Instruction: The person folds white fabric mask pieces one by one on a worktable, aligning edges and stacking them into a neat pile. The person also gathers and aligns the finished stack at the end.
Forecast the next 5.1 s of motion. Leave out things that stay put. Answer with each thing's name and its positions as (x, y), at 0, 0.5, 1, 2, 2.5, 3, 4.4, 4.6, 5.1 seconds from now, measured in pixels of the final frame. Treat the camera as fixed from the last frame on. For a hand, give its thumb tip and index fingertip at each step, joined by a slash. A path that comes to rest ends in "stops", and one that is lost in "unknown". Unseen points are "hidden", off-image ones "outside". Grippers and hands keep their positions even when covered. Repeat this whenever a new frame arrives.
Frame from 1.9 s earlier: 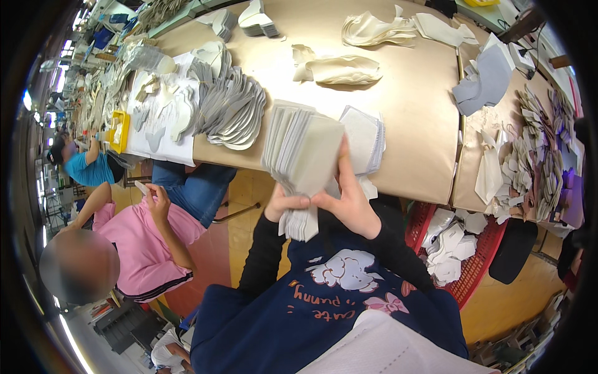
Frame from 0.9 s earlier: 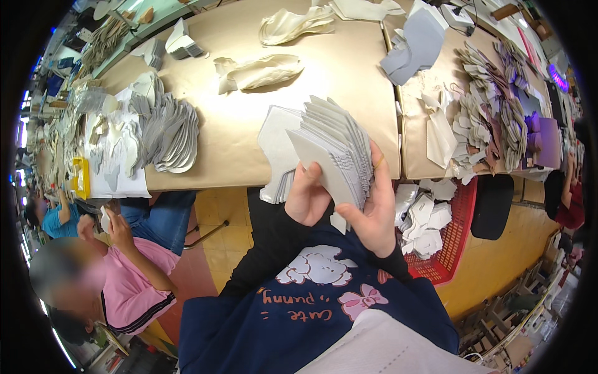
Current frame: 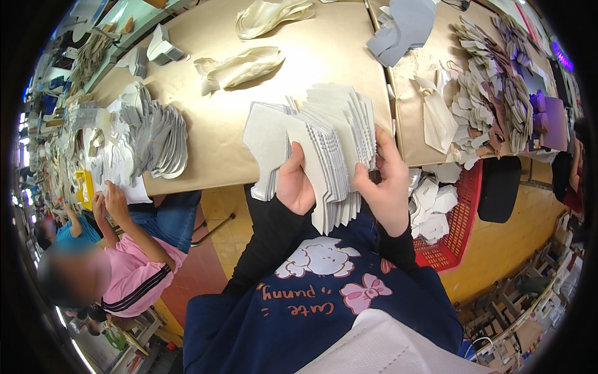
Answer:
stack of off-white fabric pieces: (318, 166) (310, 160) (220, 172) (208, 187) (210, 161) (195, 158) (195, 158) hidden hidden
stack of white stamped fabric pieces: (349, 142) (373, 140) (363, 110) (352, 109) stops
stack of light grey fabric pieces: (266, 142) (266, 142) (266, 142) (266, 142) (266, 142) (266, 142) (240, 165) (215, 160) (208, 162)
left hand: (282, 142)/(318, 130) (275, 137)/(308, 122) (210, 149)/(233, 122) (226, 168)/(242, 144) (213, 150)/(214, 136) (233, 159)/(218, 140) (242, 178)/(225, 152) (211, 155)/(209, 143) (267, 168)/(242, 136)
right hand: (352, 167)/(366, 123) (378, 162)/(407, 122) (372, 117)/(375, 97) (278, 174)/(278, 138) (386, 115)/(397, 91) (309, 162)/(318, 131) (257, 177)/(262, 140) (244, 170)/(255, 122) (299, 140)/(319, 103)

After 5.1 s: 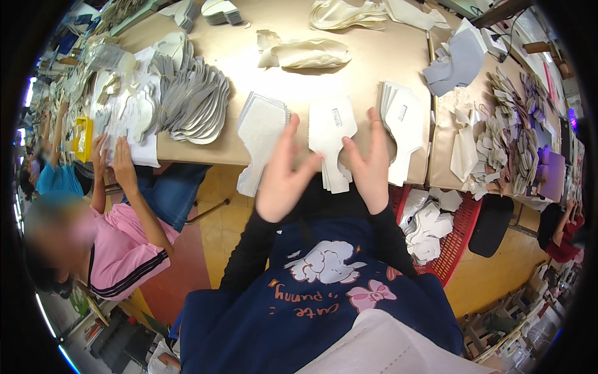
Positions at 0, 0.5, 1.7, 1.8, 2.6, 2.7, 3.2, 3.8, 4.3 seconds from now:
stack of off-white fabric pieces: hidden hidden hidden hidden hidden hidden hidden (273, 132) (274, 118)
stack of white stamped fabric pieces: (403, 123) (400, 123) (370, 133) (374, 136) (352, 134) (345, 135) (303, 140) (318, 126) hidden
stack of light grey fabric pieces: (262, 134) (262, 134) (262, 134) (262, 134) (262, 134) (265, 135) (266, 133) (268, 122) hidden
stack of white stamped fabric pieces: (332, 133) (337, 131) (362, 98) (365, 98) (337, 105) (316, 138) (261, 146) (262, 120) hidden
left hand: (316, 158)/(294, 120) (337, 137)/(311, 116) (352, 149)/(330, 112) (356, 159)/(330, 108) (300, 148)/(276, 106) (243, 118)/(223, 112) (277, 137)/(256, 118) (276, 122)/(273, 114) (301, 147)/(253, 107)
right hand: (347, 139)/(373, 110) (403, 135)/(427, 121) (368, 147)/(401, 104) (373, 155)/(411, 100) (354, 151)/(364, 117) (350, 139)/(343, 126) (310, 144)/(305, 135) (314, 139)/(320, 125) (308, 143)/(335, 113)

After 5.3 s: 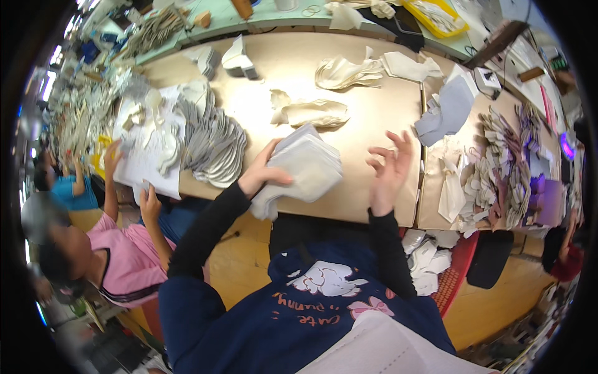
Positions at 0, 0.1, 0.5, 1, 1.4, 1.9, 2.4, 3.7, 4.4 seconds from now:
stack of off-white fabric pieces: (303, 168) (293, 173) (328, 203) (348, 237) (327, 164) (337, 227) (339, 242) (280, 41) (283, 38)
thin rubber band: hidden hidden hidden (331, 262) (339, 174) (350, 223) (347, 235) hidden hidden
left hand: (287, 178)/(292, 143) (267, 172)/(296, 161) (301, 201)/(336, 187) (350, 224)/(361, 205) (298, 157)/(333, 150) (320, 220)/(340, 206) (343, 238)/(350, 209) (276, 33)/(269, 42) (337, 139)/(342, 133)
right hand: (380, 151)/(394, 130) (382, 171)/(402, 138) (353, 237)/(358, 166) (355, 293)/(329, 280) (477, 263)/(492, 203) (384, 235)/(355, 174) (386, 274)/(359, 238) (375, 186)/(374, 181) (373, 186)/(373, 180)

